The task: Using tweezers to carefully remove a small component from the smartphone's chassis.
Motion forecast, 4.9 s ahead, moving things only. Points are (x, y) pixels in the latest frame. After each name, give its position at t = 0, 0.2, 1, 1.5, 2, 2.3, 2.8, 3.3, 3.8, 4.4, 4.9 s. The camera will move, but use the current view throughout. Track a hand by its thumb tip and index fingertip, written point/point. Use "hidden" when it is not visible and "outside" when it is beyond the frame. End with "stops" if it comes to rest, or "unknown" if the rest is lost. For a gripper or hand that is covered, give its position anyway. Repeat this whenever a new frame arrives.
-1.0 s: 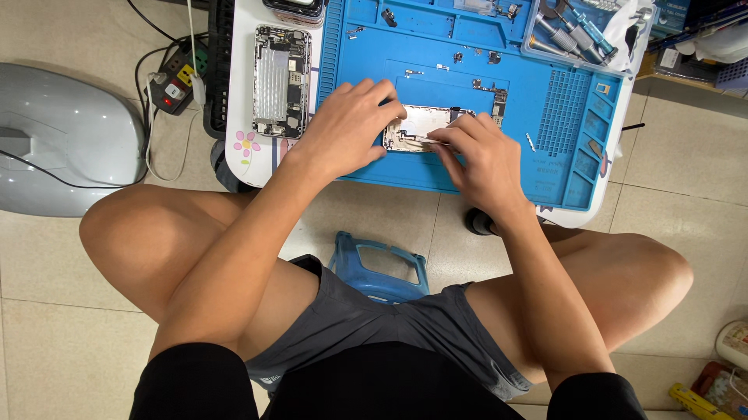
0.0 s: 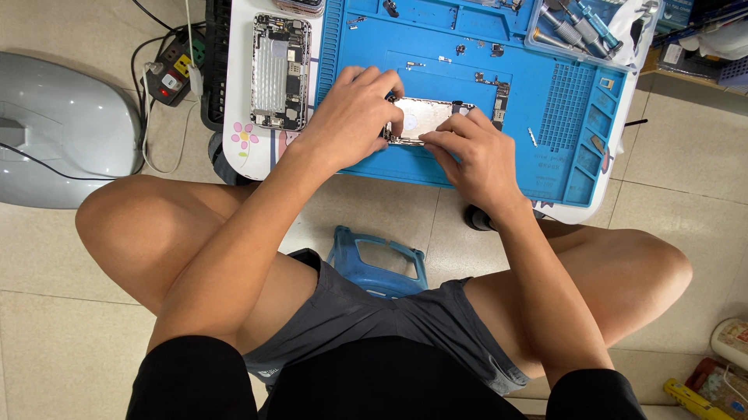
curved metal tweezers: (423, 141) (423, 142) (422, 142) (439, 135) (436, 144) (451, 140) (559, 137) (562, 148) (565, 155) (546, 155) (548, 156)
right hand: (429, 138)/(425, 137) (429, 138)/(425, 139) (429, 139)/(424, 139) (442, 133)/(440, 130) (444, 142)/(440, 140) (459, 137)/(456, 135) (558, 140)/(558, 130) (555, 148)/(557, 143) (554, 151)/(554, 144) (540, 153)/(537, 156) (538, 150)/(540, 157)

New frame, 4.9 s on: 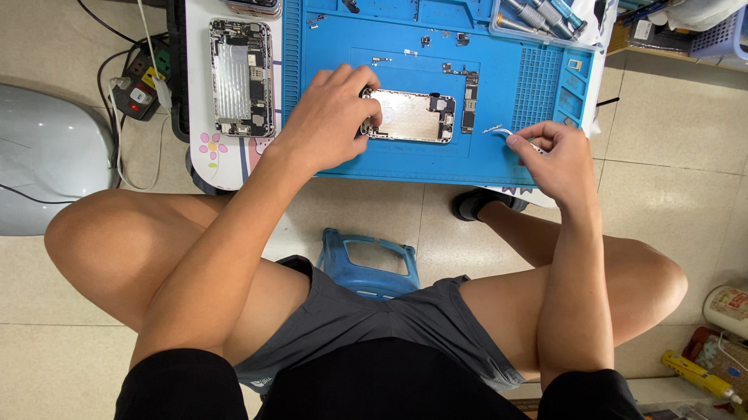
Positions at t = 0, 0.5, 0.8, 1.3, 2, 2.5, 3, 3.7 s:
curved metal tweezers: (521, 141) (502, 133) (490, 132) (506, 112) (489, 98) (518, 117) (525, 132) (525, 132)
small thin silver bracket: (492, 128) (476, 124) (468, 124) (458, 119) (438, 109) (413, 91) (418, 124) (389, 132)
left hand: (362, 134)/(372, 127) (362, 132)/(372, 124) (363, 135)/(372, 120) (402, 123)/(405, 109) (435, 106)/(438, 120) (400, 96)/(408, 95) (421, 126)/(418, 119) (381, 130)/(387, 121)
right hand: (511, 136)/(515, 142) (493, 133)/(495, 130) (495, 139)/(501, 133) (500, 124)/(497, 128) (470, 104)/(469, 96) (526, 119)/(530, 122) (427, 133)/(423, 125) (404, 127)/(397, 128)

